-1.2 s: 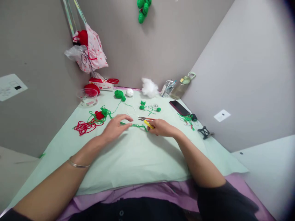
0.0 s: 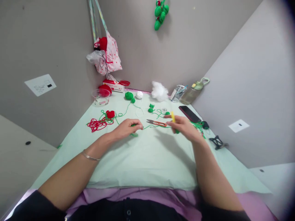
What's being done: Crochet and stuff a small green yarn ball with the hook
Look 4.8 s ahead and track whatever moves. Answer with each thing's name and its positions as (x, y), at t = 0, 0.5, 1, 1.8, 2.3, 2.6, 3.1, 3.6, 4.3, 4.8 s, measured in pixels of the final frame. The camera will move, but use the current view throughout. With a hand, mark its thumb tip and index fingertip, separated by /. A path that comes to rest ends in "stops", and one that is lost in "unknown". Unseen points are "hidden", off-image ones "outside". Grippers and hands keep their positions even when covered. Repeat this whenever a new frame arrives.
yellow crochet hook: (173, 117) (167, 118) (190, 116) (150, 119) (153, 118) (151, 119) (161, 115) (163, 116) (184, 117) (158, 121)
tangled green yarn: (135, 126) (141, 127) (116, 103) (141, 124) (144, 123) (143, 125) (134, 118) (107, 112) (101, 105) (111, 126)
small green crochet ball: (177, 131) (172, 132) (196, 130) hidden hidden hidden (166, 130) (168, 129) hidden hidden
left hand: (142, 126)/(141, 130) (142, 131)/(141, 130) (112, 100)/(110, 102) (140, 123)/(138, 117) (141, 123)/(139, 124) (143, 124)/(140, 128) (133, 114)/(128, 115) (106, 91)/(118, 106) (104, 92)/(103, 101) (112, 128)/(122, 122)
right hand: (166, 123)/(166, 122) (161, 123)/(163, 127) (185, 123)/(187, 126) (143, 125)/(144, 127) (144, 124)/(146, 126) (148, 124)/(148, 125) (156, 120)/(156, 123) (156, 122)/(156, 124) (185, 124)/(186, 126) (154, 125)/(155, 126)

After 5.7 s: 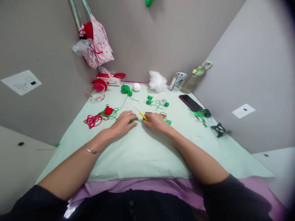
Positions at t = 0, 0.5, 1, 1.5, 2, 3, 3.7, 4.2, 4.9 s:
yellow crochet hook: (144, 116) (180, 102) (171, 111) (185, 106) (151, 117) (179, 105) (152, 117) (146, 115) (155, 107)
tangled green yarn: (134, 121) (123, 124) (109, 117) (121, 129) (131, 136) (141, 110) (124, 124) (139, 125) (146, 118)
small green crochet ball: hidden hidden hidden hidden (161, 129) (186, 119) (166, 125) (153, 129) (161, 122)
left hand: (138, 122)/(138, 120) (129, 112)/(127, 118) (118, 108)/(115, 106) (134, 115)/(133, 122) (145, 127)/(145, 131) (99, 92)/(100, 94) (118, 111)/(121, 111) (139, 115)/(139, 121) (144, 122)/(141, 122)
right hand: (145, 119)/(146, 122) (179, 109)/(178, 110) (167, 118)/(169, 120) (183, 111)/(183, 112) (145, 127)/(147, 129) (173, 113)/(176, 116) (148, 123)/(152, 126) (140, 122)/(142, 124) (149, 111)/(150, 115)

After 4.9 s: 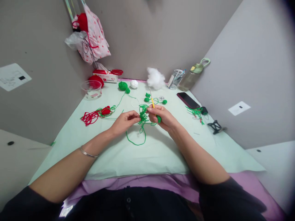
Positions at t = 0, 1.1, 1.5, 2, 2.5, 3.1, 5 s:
yellow crochet hook: (153, 104) (162, 100) (169, 98) (170, 98) (164, 100) (169, 95) (161, 103)
tangled green yarn: (143, 115) (150, 108) (157, 103) (158, 103) (152, 105) (157, 103) (128, 108)
small green crochet ball: (159, 119) (163, 114) (168, 110) (170, 110) (166, 113) (171, 111) hidden
left hand: (142, 119)/(139, 119) (140, 118)/(141, 121) (119, 104)/(119, 108) (106, 95)/(104, 98) (136, 109)/(133, 112) (113, 99)/(113, 98) (100, 93)/(96, 96)
right hand: (147, 108)/(148, 112) (154, 102)/(155, 106) (162, 98)/(162, 102) (163, 97)/(168, 104) (157, 101)/(162, 108) (163, 98)/(169, 106) (159, 107)/(159, 107)

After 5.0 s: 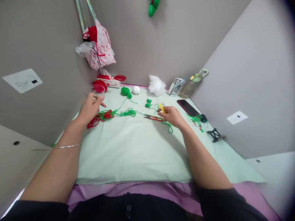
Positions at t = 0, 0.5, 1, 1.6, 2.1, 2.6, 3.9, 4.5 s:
yellow crochet hook: (162, 109) (161, 102) (184, 109) (163, 115) (202, 106) (168, 111) (151, 110) (145, 118)
tangled green yarn: (130, 113) (128, 112) (145, 124) (137, 122) (147, 106) (120, 122) (139, 117) (138, 121)
left hand: (104, 97)/(100, 100) (99, 94)/(99, 101) (112, 112)/(107, 111) (131, 117)/(129, 119) (102, 97)/(98, 99) (118, 113)/(116, 116) (137, 116)/(136, 115) (138, 120)/(138, 117)
right hand: (160, 113)/(159, 113) (159, 108)/(158, 111) (181, 115)/(184, 118) (162, 120)/(163, 123) (197, 112)/(197, 113) (163, 115)/(165, 119) (143, 114)/(145, 117) (141, 121)/(141, 123)

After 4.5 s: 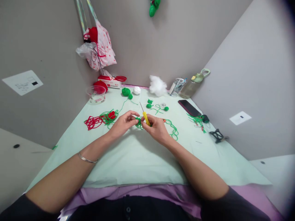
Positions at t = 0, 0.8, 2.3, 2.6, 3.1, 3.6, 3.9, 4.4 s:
yellow crochet hook: (147, 119) (149, 114) (172, 108) (170, 118) (157, 122) (150, 117) (147, 119) (154, 117)
tangled green yarn: (139, 123) (137, 116) (135, 108) (147, 123) (145, 127) (137, 117) (139, 116) (139, 121)
small green crochet ball: (153, 128) (152, 130) hidden hidden hidden hidden hidden (161, 130)
left hand: (139, 121)/(139, 118) (138, 114)/(134, 116) (100, 93)/(99, 101) (118, 105)/(112, 110) (140, 123)/(138, 123) (137, 114)/(135, 116) (138, 114)/(135, 115) (133, 110)/(134, 114)
right hand: (142, 122)/(143, 124) (141, 118)/(142, 117) (170, 113)/(170, 114) (171, 125)/(174, 126) (157, 129)/(159, 131) (145, 123)/(145, 121) (142, 125)/(144, 129) (149, 124)/(150, 125)

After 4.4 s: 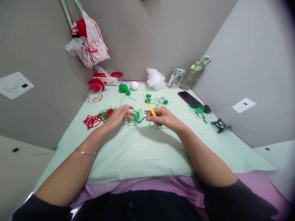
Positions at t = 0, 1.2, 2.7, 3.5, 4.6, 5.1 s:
yellow crochet hook: (152, 111) (182, 101) (197, 86) (217, 81) (178, 105) (174, 133)
tangled green yarn: (137, 117) (136, 117) (153, 104) (140, 96) (129, 117) (121, 113)
small green crochet ball: (160, 124) (189, 112) (199, 102) (215, 99) (183, 117) (163, 146)
right hand: (147, 119)/(148, 120) (179, 106)/(183, 107) (188, 94)/(190, 94) (212, 83)/(209, 91) (175, 97)/(169, 108) (169, 131)/(159, 134)

